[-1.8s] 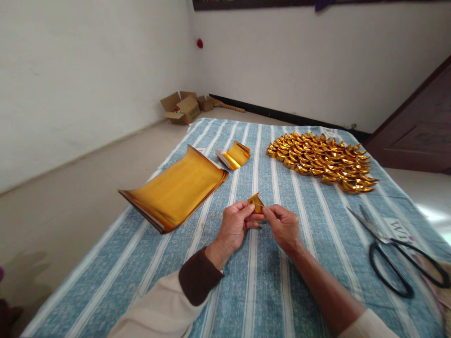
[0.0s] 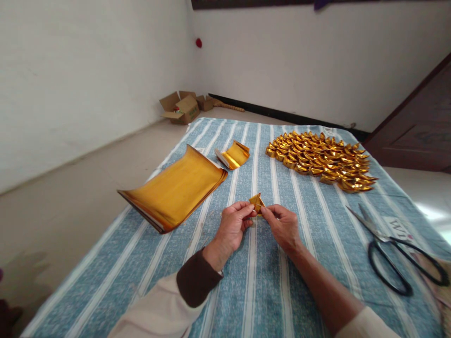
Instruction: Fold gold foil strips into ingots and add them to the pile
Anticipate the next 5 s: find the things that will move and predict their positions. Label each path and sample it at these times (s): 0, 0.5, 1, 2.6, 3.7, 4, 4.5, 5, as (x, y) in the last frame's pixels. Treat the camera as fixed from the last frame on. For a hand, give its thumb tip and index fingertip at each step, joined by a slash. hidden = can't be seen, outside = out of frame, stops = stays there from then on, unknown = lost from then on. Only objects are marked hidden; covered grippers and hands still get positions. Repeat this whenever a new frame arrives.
folded gold foil ingot: (256, 204) (257, 203) (257, 206) (261, 227) (262, 217) (261, 214) (261, 213) (256, 205)
right hand: (262, 207)/(262, 216) (263, 208)/(262, 216) (267, 206)/(258, 211) (266, 218)/(271, 232) (266, 212)/(266, 223) (266, 210)/(267, 222) (265, 209)/(266, 221) (265, 217)/(265, 206)

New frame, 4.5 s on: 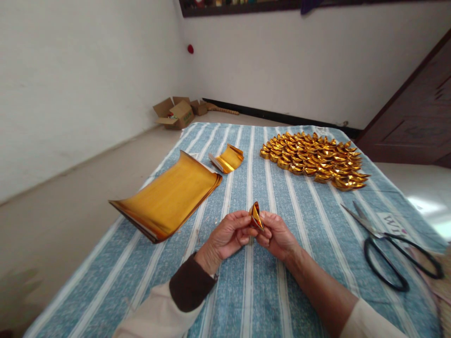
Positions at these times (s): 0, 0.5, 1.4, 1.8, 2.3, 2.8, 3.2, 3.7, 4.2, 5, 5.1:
folded gold foil ingot: (256, 217) (251, 209) (252, 211) (253, 212) (253, 211) (252, 211) (252, 211) (251, 213) (257, 210) stops
left hand: (253, 219)/(253, 221) (250, 212)/(249, 212) (252, 215)/(250, 216) (252, 215)/(250, 216) (252, 215)/(250, 216) (253, 215)/(250, 215) (253, 215)/(250, 215) (245, 208)/(249, 210) (248, 211)/(245, 211) stops
right hand: (260, 213)/(262, 225) (260, 220)/(260, 209) (260, 223)/(254, 216) (260, 223)/(254, 218) (260, 222)/(253, 220) (260, 222)/(252, 217) (261, 222)/(252, 218) (264, 222)/(255, 217) (269, 216)/(263, 207) (262, 220)/(256, 213) (261, 220)/(255, 214)

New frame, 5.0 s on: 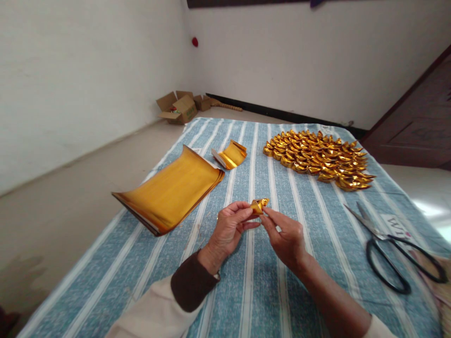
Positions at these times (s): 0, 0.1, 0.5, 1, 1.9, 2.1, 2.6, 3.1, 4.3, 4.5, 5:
right hand: (264, 217)/(258, 210) (263, 217)/(257, 210) (260, 221)/(255, 213) (262, 220)/(256, 211) (263, 220)/(255, 216) (260, 220)/(254, 213) (264, 218)/(258, 219) (264, 218)/(260, 223) (264, 216)/(257, 218) (263, 216)/(256, 212) (263, 216)/(256, 214)

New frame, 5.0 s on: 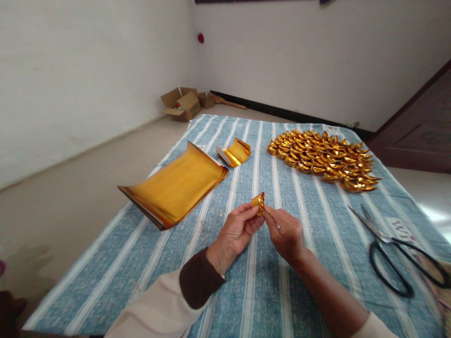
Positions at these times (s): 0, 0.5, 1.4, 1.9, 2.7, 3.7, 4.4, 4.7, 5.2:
folded gold foil ingot: (259, 205) (259, 204) (259, 205) (263, 212) (266, 221) (265, 222) (265, 222) (258, 207) (256, 204)
left hand: (260, 209)/(258, 204) (259, 209)/(257, 203) (258, 207)/(258, 204) (261, 210)/(260, 208) (265, 220)/(265, 216) (264, 219)/(262, 219) (263, 218)/(262, 218) (257, 207)/(256, 204) (254, 205)/(252, 203)
right hand: (267, 214)/(260, 211) (266, 215)/(261, 213) (267, 216)/(260, 214) (273, 209)/(271, 200) (271, 213)/(267, 213) (269, 213)/(265, 213) (269, 211)/(265, 213) (271, 211)/(268, 201) (263, 214)/(258, 209)

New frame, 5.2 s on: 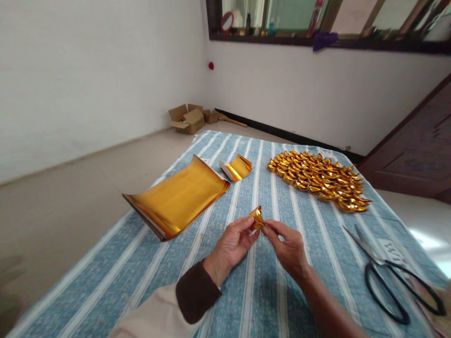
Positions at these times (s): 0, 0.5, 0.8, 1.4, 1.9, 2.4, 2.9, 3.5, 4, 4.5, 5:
folded gold foil ingot: (257, 219) (266, 219) (264, 225) (263, 223) (264, 223) (263, 216) (281, 174) (280, 169) (277, 171) (278, 171) hidden
left hand: (255, 219)/(253, 218) (256, 219)/(253, 219) (258, 220)/(256, 216) (258, 228)/(261, 218) (257, 226)/(257, 217) (253, 224)/(256, 216) stops
right hand: (264, 229)/(259, 224) (275, 222)/(271, 221) (274, 226)/(269, 226) (275, 224)/(266, 224) (278, 226)/(268, 223) (273, 220)/(267, 224) (284, 174)/(280, 177) (284, 168)/(280, 172) (280, 172)/(278, 178) stops

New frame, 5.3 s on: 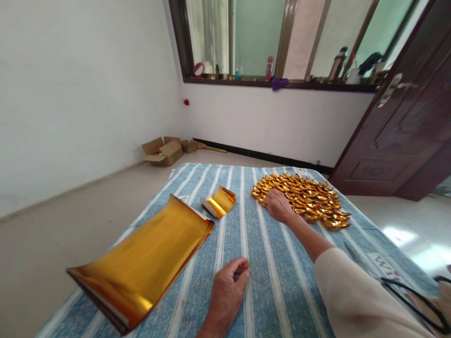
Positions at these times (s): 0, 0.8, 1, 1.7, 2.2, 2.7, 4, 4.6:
small gold foil sheet with gray back: (220, 202) (220, 202) (220, 202) (220, 202) (222, 200) hidden (267, 288) (266, 276)
left hand: (247, 271)/(250, 262) (246, 271)/(250, 262) (242, 256)/(247, 255) (222, 222)/(223, 225) (222, 217)/(222, 218) unknown
right hand: (267, 203)/(265, 206) (269, 271)/(268, 276) (270, 271)/(266, 277) (270, 270)/(268, 276) (270, 269)/(269, 275) (271, 269)/(268, 275) (292, 273)/(281, 267) (286, 267)/(282, 250)

